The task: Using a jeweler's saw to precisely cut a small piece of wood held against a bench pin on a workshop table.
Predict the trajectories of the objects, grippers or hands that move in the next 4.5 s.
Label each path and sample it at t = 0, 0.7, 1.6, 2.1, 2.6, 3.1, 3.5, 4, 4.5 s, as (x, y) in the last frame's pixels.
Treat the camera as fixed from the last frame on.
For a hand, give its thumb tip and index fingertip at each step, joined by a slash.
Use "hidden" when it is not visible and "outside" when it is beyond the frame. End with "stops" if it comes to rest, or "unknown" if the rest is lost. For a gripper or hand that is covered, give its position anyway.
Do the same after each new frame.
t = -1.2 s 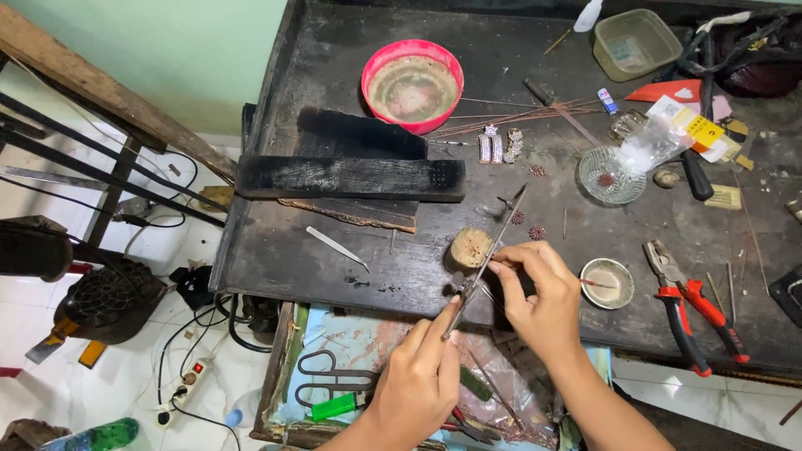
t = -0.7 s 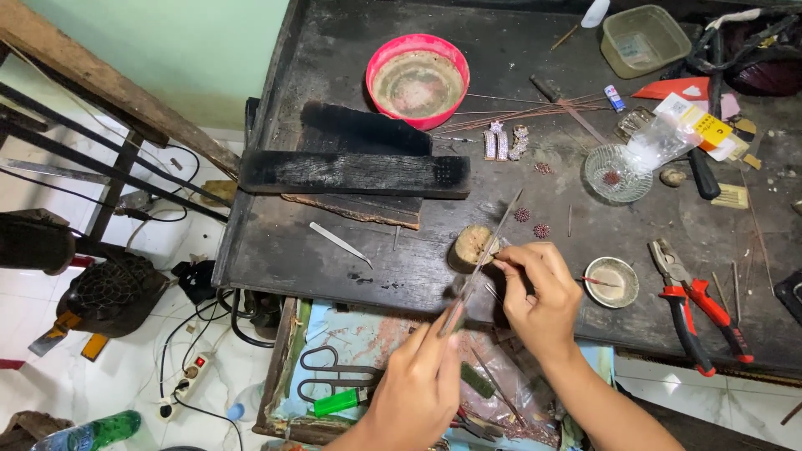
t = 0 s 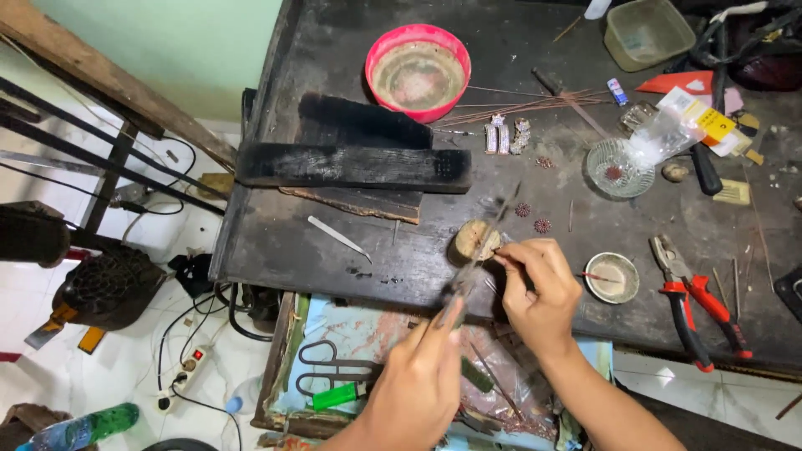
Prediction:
jeweler's saw: (476, 259) (471, 268) (486, 255) (465, 280) (481, 255) (466, 282) (465, 286) (411, 247) (429, 257)
small thin workpiece: (493, 252) (491, 248) (494, 250) (492, 250) (494, 251) (491, 251) (492, 256) (530, 250) (536, 257)
left hand: (454, 341)/(459, 296) (449, 347)/(456, 302) (458, 331)/(463, 292) (447, 354)/(451, 315) (459, 333)/(461, 294) (446, 357)/(449, 313) (448, 355)/(454, 309) (398, 323)/(401, 297) (411, 329)/(415, 303)
right hand: (512, 250)/(502, 249) (511, 251)/(503, 249) (510, 251)/(503, 250) (510, 252)/(502, 250) (512, 253)/(502, 251) (509, 252)/(501, 251) (507, 251)/(501, 252) (532, 249)/(551, 248) (544, 261)/(565, 250)

